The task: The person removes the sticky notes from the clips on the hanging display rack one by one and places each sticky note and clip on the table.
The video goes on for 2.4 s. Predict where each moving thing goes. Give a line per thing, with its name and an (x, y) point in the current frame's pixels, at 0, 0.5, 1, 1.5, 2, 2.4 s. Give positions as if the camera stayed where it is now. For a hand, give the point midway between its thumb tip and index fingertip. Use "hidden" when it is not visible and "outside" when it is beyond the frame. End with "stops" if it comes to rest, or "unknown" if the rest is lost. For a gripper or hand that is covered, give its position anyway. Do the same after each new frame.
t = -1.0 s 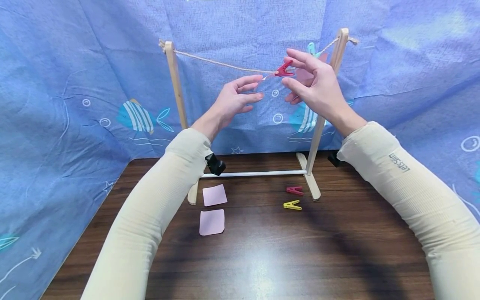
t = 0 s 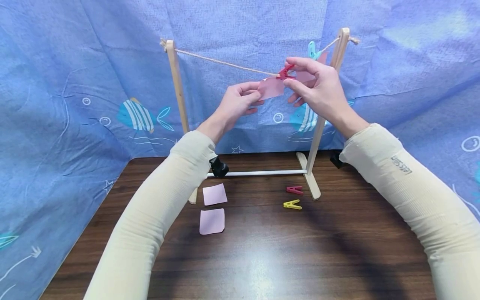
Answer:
pinkish-red clothespin: (286, 73) (287, 76) (286, 75) (286, 72) (288, 66) (294, 60)
right hand: (287, 69) (290, 76) (290, 74) (292, 71) (297, 66) (303, 61)

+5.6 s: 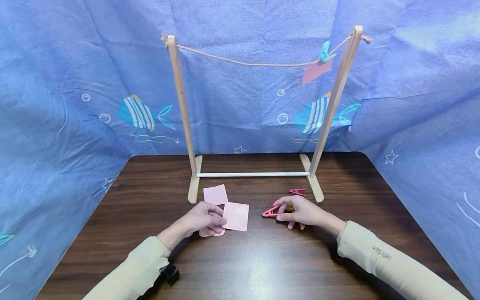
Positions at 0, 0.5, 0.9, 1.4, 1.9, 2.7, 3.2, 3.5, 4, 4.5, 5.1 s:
left hand: (227, 222) (227, 229) (229, 231) (227, 225) (225, 221) (234, 207) (240, 192) (249, 180) (266, 150) (277, 120) (279, 98)
right hand: (276, 214) (279, 216) (279, 218) (278, 217) (279, 215) (290, 180) (293, 169) (298, 155) (309, 115) (327, 79) (334, 60)

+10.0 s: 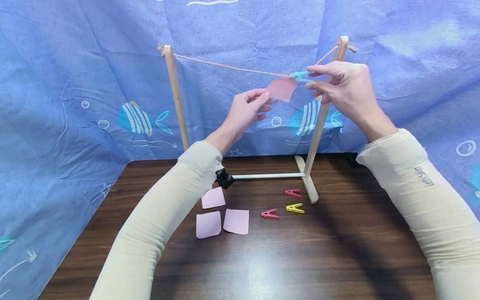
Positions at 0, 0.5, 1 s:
pink sticky note: (282, 89) (281, 85) (267, 93)
left hand: (271, 91) (264, 91) (252, 97)

